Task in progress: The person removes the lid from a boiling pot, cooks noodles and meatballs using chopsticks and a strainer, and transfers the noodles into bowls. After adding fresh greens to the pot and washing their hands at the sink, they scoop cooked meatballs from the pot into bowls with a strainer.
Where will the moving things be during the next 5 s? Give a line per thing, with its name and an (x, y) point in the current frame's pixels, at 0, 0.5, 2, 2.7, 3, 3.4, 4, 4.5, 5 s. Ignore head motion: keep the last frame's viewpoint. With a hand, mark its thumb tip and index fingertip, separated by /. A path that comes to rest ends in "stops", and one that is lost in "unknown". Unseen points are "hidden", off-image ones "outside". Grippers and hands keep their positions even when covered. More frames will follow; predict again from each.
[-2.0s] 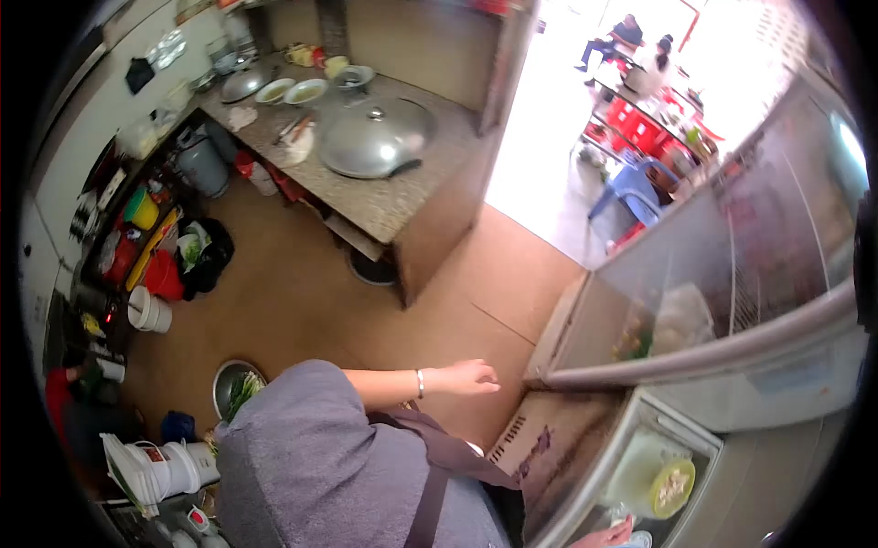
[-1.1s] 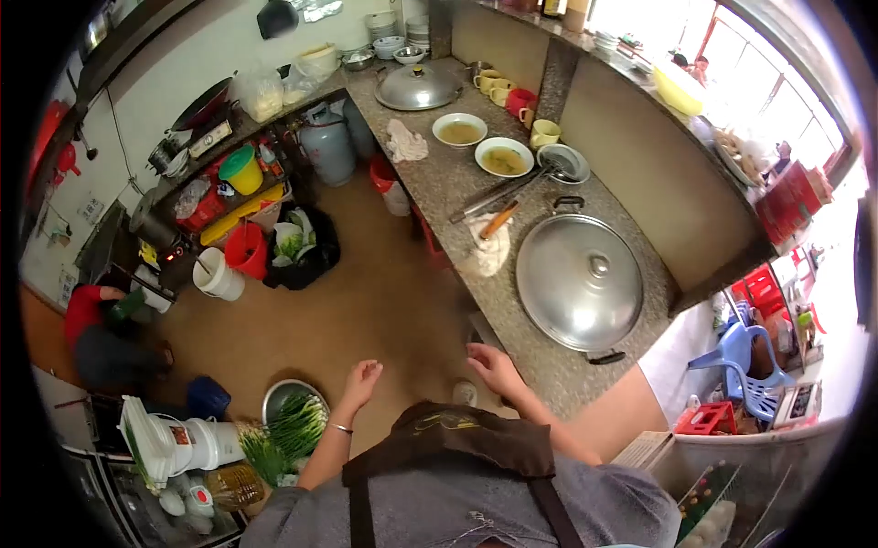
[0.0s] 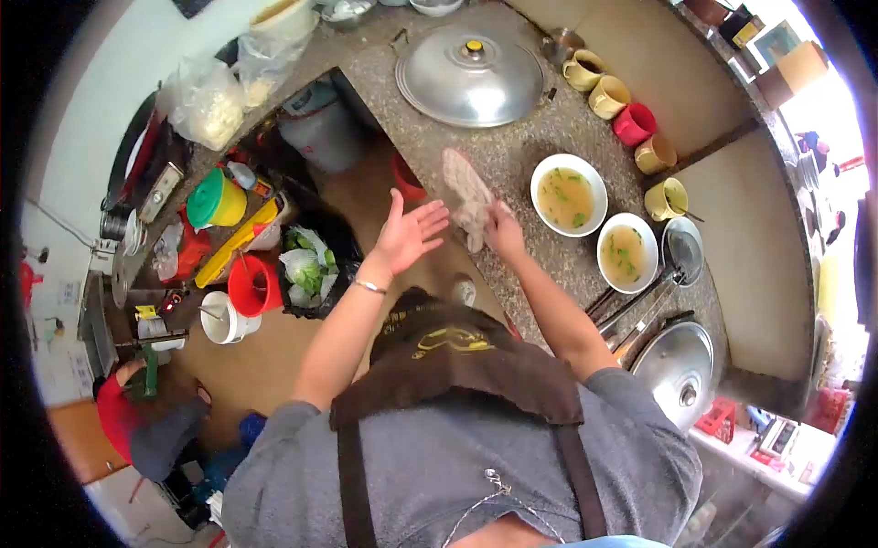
pink and white cloth: (469, 196) (447, 157) (460, 147) (470, 159) (477, 160) (481, 170) stops
pair of long dark chopsticks: (599, 301) (599, 301) (599, 301) (599, 301) (599, 301) (607, 299) (599, 311) (589, 363) (641, 412)
left hand: (392, 188)/(441, 202) (428, 130)/(467, 158) (446, 149)/(461, 132) (450, 187)/(471, 167) (468, 193)/(480, 173) (528, 291)/(539, 274) (570, 329)/(573, 322) (550, 377)/(551, 375) (667, 432)/(652, 451)
right hand: (490, 225)/(490, 204) (450, 144)/(447, 146) (454, 145)/(460, 145) (499, 234)/(508, 233) (568, 349)/(570, 350) (591, 319)/(599, 319) (565, 338)/(566, 342) (517, 435)/(508, 433) (639, 467)/(642, 451)

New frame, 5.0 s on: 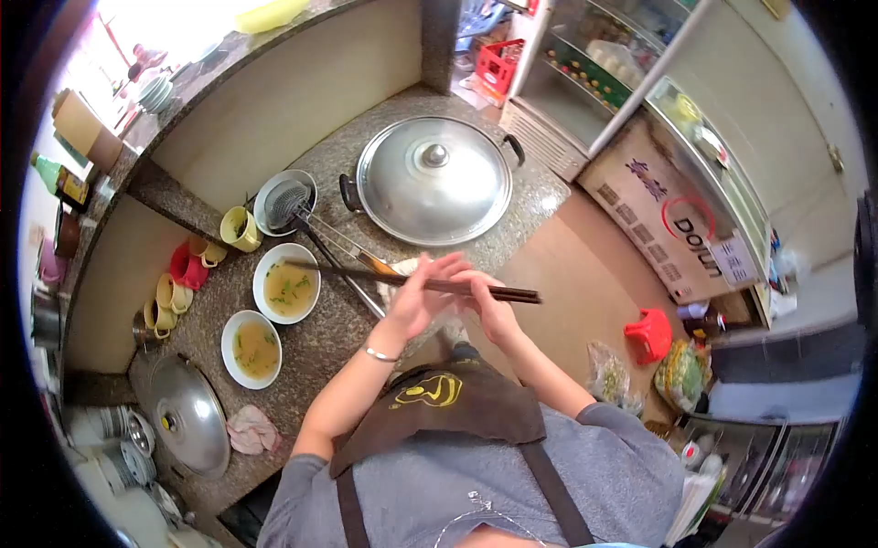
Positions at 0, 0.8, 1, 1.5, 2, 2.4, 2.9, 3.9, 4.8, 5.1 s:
large metal pot lid with silver knob: (434, 178) (436, 154) (398, 137) (244, 281) (224, 343) (227, 347) (234, 336) (235, 345) (239, 374) (236, 375)
pair of long dark chopsticks: (414, 281) (608, 169) (566, 168) (503, 193) (482, 210) (503, 183) (441, 164) (509, 195) (458, 156) (504, 183)
left hand: (424, 255)/(459, 257) (445, 128)/(435, 117) (386, 95)/(375, 85) (204, 260)/(190, 252) (187, 334)/(172, 325) (189, 343)/(175, 335) (199, 326)/(183, 315) (199, 341)/(186, 331) (204, 371)/(189, 362) (202, 377)/(187, 368)
right hand: (477, 280)/(457, 276) (653, 199)/(639, 193) (574, 168)/(569, 167) (521, 188)/(515, 189) (488, 202)/(481, 204) (514, 177)/(508, 179) (437, 167)/(434, 164) (529, 195)/(524, 194) (458, 156)/(455, 153) (499, 178)/(496, 178)

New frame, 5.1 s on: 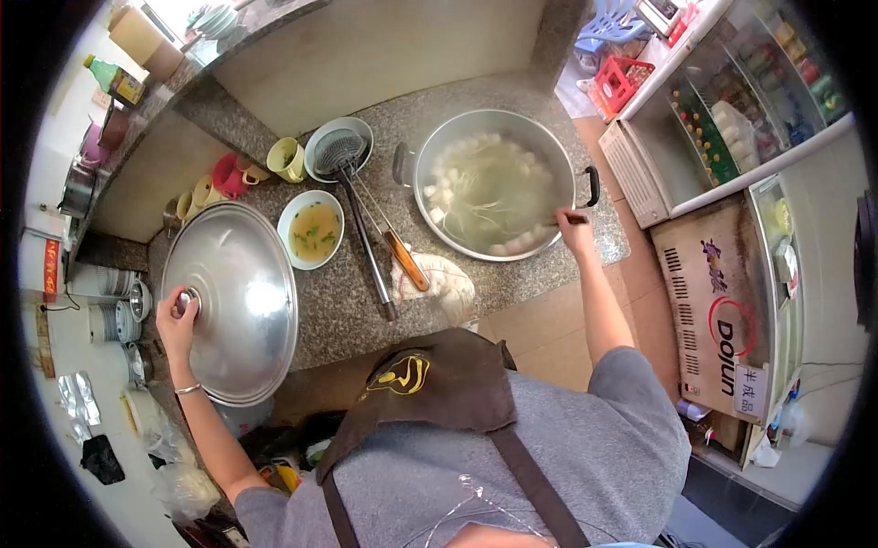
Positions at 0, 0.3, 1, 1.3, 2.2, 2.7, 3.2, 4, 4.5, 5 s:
large metal pot lid with silver knob: (228, 303) (228, 299) (223, 316) (219, 328) (225, 315) (219, 327) (211, 337) (216, 324) stops
pair of long dark chopsticks: (562, 221) (557, 241) (554, 198) (535, 214) (550, 208) (520, 211) (540, 192) (549, 243) (566, 221) (570, 232)
left hand: (191, 302)/(182, 289) (192, 296)/(182, 285) (190, 314)/(180, 302) (186, 326)/(176, 315) (191, 316)/(182, 303) (186, 325)/(177, 315) (181, 336)/(172, 326) stops
right hand: (560, 213)/(558, 212) (575, 245)/(571, 239) (560, 196)/(557, 194) (543, 206)/(540, 206) (570, 207)/(564, 205) (532, 209)/(526, 208) (551, 190)/(549, 188) (575, 258)/(568, 253) (594, 232)/(588, 227) (574, 226)/(570, 224)

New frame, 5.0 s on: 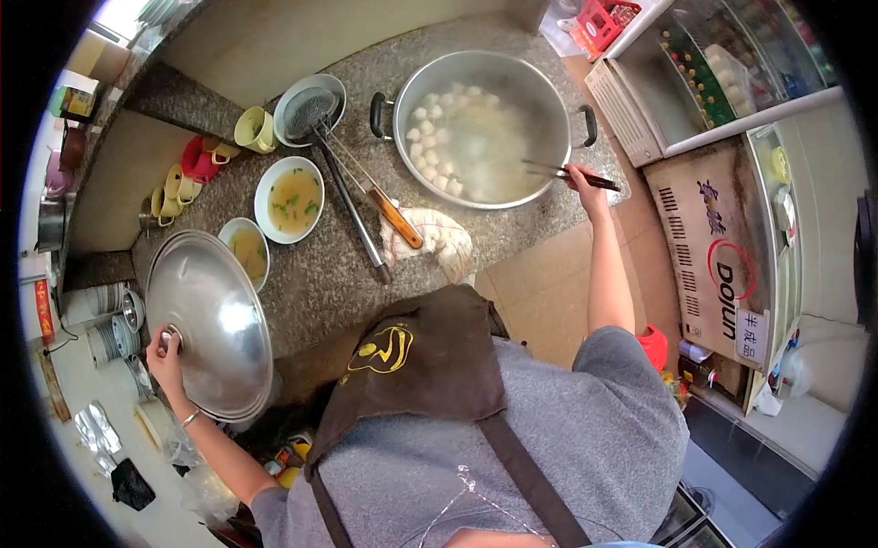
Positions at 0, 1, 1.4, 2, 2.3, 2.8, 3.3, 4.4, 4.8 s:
large metal pot lid with silver knob: (207, 326) (202, 331) (198, 337) (174, 323) (175, 304) (185, 292) stops
pair of long dark chopsticks: (569, 174) (597, 181) (560, 161) (526, 183) (536, 221) (515, 193) (491, 104) (568, 161) (576, 148)
wire strainer with orange handle: (353, 164) (353, 164) (353, 164) (353, 164) (353, 164) (353, 164) (352, 165) (465, 155) (479, 169)
left hand: (171, 336)/(161, 328) (170, 344)/(160, 336) (171, 345)/(162, 337) (158, 323)/(151, 322) (161, 303)/(156, 302) (169, 290)/(158, 293) (400, 221)/(379, 210) (456, 208)/(446, 193) (456, 213)/(463, 215)
right hand: (573, 168)/(569, 166) (602, 168)/(596, 166) (588, 169)/(586, 165) (568, 199)/(567, 191) (571, 239)/(573, 231) (547, 208)/(545, 202) (499, 108)/(498, 103) (565, 155)/(561, 153) (586, 146)/(583, 142)

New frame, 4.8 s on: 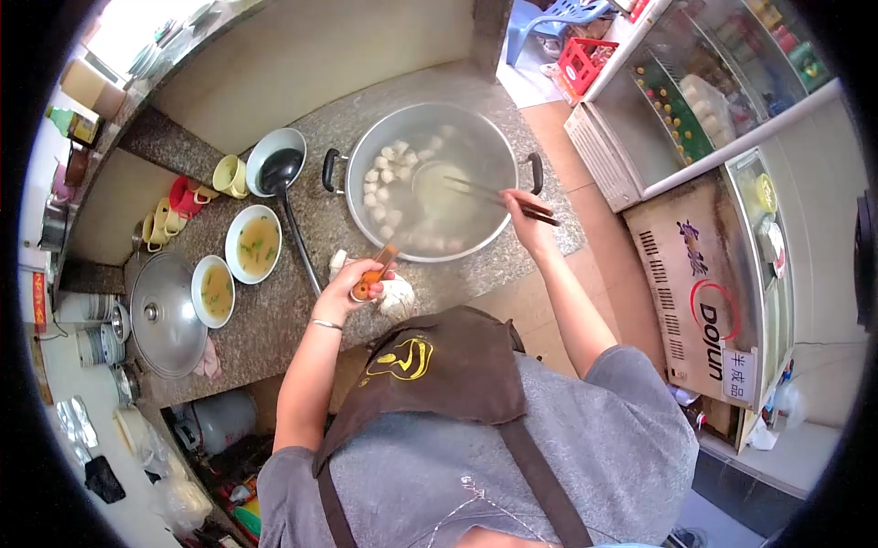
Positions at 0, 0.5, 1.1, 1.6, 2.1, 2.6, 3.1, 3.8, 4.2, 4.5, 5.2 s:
pair of long dark chopsticks: (502, 200) (517, 221) (536, 210) (513, 217) (491, 216) (477, 206) (490, 174) (466, 183) (534, 189) (520, 239) (516, 220)
wire strainer with orange handle: (407, 225) (401, 216) (392, 250) (359, 236) (362, 233) (362, 232) (355, 224) (368, 231) (373, 220) (377, 222) (384, 226)
left hand: (379, 267)/(389, 269) (386, 278)/(389, 253) (355, 280)/(370, 272) (335, 281)/(342, 265) (338, 266)/(347, 261) (343, 269)/(348, 269) (330, 260)/(337, 260) (356, 270)/(360, 272) (367, 296)/(372, 283) (380, 316)/(384, 287) (394, 327)/(396, 297)
right hand: (511, 198)/(510, 194) (513, 215)/(514, 212) (531, 204)/(527, 201) (493, 220)/(490, 220) (485, 214)/(484, 210) (478, 201)/(478, 196) (488, 170)/(485, 164) (479, 180)/(476, 177) (582, 196)/(575, 191) (577, 242)/(568, 241) (558, 246)/(549, 239)

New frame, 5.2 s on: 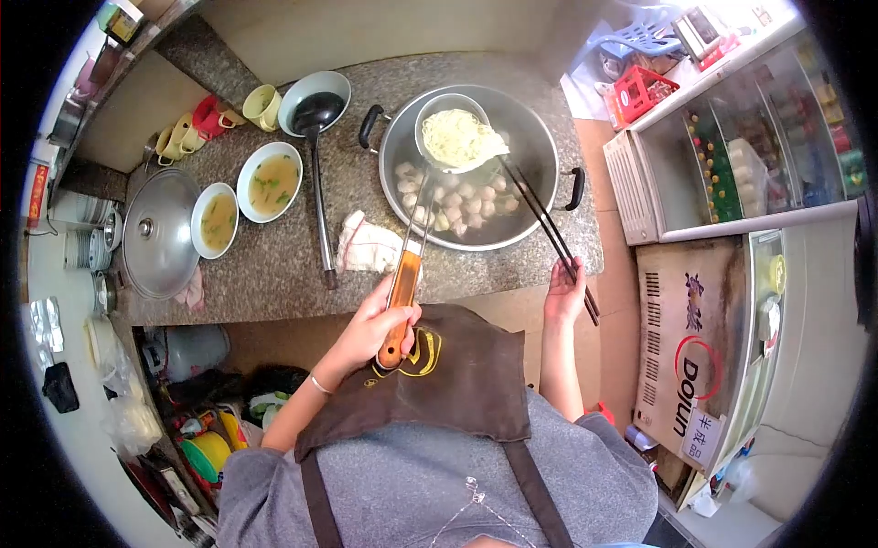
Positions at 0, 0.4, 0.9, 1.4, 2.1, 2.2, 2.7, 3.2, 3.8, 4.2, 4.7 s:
pair of long dark chopsticks: (549, 230) (549, 206) (550, 195) (585, 200) (570, 198) (565, 184) (458, 135) (215, 215) (198, 238) (208, 221) (203, 241)
wire strainer with orange handle: (425, 203) (430, 208) (430, 213) (411, 205) (410, 221) (404, 220) (279, 238) (166, 285) (146, 283) (149, 297) (147, 300)
left hand: (409, 312)/(417, 280) (414, 295)/(424, 273) (410, 288)/(421, 274) (376, 299)/(385, 281) (394, 284)/(401, 279) (390, 285)/(394, 287) (273, 338)/(283, 322) (189, 351)/(177, 332) (166, 352)/(156, 334) (168, 360)/(158, 342) (167, 363)/(156, 345)
right hand: (583, 269)/(576, 258) (592, 258)/(584, 245) (604, 252)/(595, 239) (644, 269)/(636, 255) (625, 249)/(620, 233) (625, 242)/(618, 225) (569, 190)/(552, 175) (228, 201)/(231, 204) (200, 221)/(207, 227) (214, 209)/(220, 210) (206, 227)/(212, 230)

